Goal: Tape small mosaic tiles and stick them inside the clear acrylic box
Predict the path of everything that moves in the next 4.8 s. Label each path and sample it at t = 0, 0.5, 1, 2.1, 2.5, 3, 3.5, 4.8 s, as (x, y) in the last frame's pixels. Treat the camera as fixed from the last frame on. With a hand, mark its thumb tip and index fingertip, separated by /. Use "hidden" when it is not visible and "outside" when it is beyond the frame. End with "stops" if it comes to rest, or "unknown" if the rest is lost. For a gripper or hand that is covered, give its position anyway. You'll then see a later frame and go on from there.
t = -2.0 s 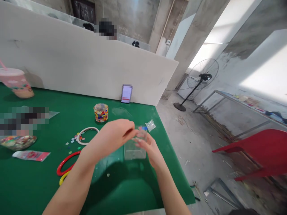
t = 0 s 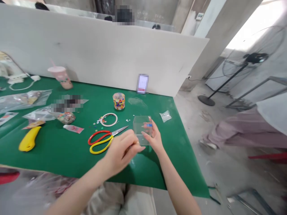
left hand: (144, 145)/(132, 153) (141, 125)/(138, 123) (140, 124)/(139, 120) (141, 124)/(140, 119) (141, 124)/(140, 120) (143, 124)/(141, 120) (143, 124)/(142, 122) (127, 114)/(126, 114)
right hand: (141, 132)/(148, 118) (142, 128)/(143, 122) (142, 129)/(142, 124) (141, 128)/(140, 127) (141, 129)/(140, 127) (142, 130)/(142, 125) stops

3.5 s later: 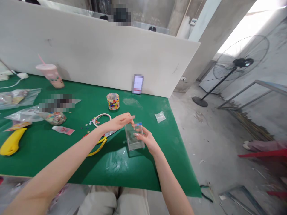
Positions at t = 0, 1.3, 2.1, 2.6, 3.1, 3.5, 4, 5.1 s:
clear acrylic box: (135, 137) (135, 135) (140, 129) stops
left hand: (136, 125)/(135, 123) (120, 115)/(120, 114) (78, 115)/(75, 113) (88, 124)/(83, 121) (90, 124)/(86, 121) (89, 124)/(84, 120) (96, 122)/(93, 117) (123, 152)/(124, 147)
right hand: (135, 131)/(135, 127) (137, 130)/(136, 126) (147, 130)/(151, 124) (149, 130)/(152, 125) (150, 129)/(154, 124) (152, 129)/(155, 125) unknown

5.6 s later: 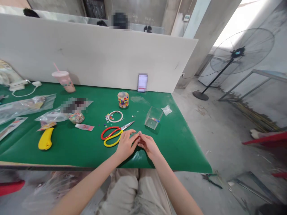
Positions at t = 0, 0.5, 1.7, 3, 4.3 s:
white tape roll: (116, 116) (116, 116) (115, 116) (152, 94) (147, 101)
left hand: (139, 140)/(138, 134) (120, 120)/(117, 115) (124, 116)/(122, 113) (152, 97)/(157, 93) (149, 98)/(154, 98)

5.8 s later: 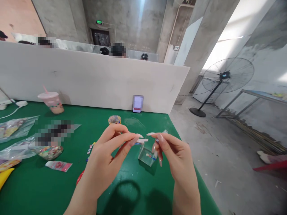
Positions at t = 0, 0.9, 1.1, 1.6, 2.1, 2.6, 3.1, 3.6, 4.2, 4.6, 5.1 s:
white tape roll: (132, 142) (138, 144) stops
left hand: (130, 138)/(140, 137) (136, 140)/(144, 139) (137, 142)/(147, 141) (139, 146)/(148, 143) (138, 147)/(147, 144) (137, 146)/(146, 143) (136, 145)/(147, 142) (136, 145)/(146, 143) (135, 146)/(145, 144) stops
right hand: (157, 135)/(149, 137) (148, 147)/(151, 142) (150, 149)/(151, 143) (151, 151)/(149, 144) (150, 151)/(151, 144) (150, 152)/(150, 144) (150, 150)/(149, 144) (149, 150)/(150, 141) stops

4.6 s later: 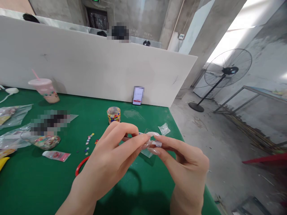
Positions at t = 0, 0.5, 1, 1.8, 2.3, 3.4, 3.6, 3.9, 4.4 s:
right hand: (152, 146)/(155, 137) (152, 145)/(155, 136) (153, 145)/(156, 137) (152, 145)/(156, 137) (152, 144)/(156, 137) (150, 142)/(156, 136) (150, 141)/(155, 137) (150, 141)/(155, 136) (154, 138)/(158, 132)

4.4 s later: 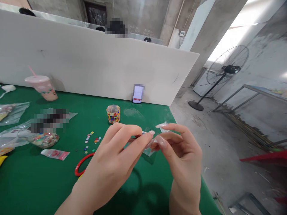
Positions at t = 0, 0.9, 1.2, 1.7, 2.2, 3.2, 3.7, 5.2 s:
white tape roll: (137, 139) (132, 148) (125, 140) (118, 133) (122, 126) (122, 136) (128, 126) (128, 126)
small piece of white tape: hidden (160, 163) (165, 156) (174, 144) (174, 139) (161, 133) (155, 131) (155, 128)
left hand: (139, 141)/(151, 136) (140, 155)/(152, 164) unknown
right hand: (155, 137)/(160, 132) (159, 154)/(167, 136) (195, 142)/(197, 129) (174, 137)/(169, 143) (172, 138)/(175, 136) (168, 127)/(172, 122) (152, 128)/(152, 118) (162, 121)/(149, 114)

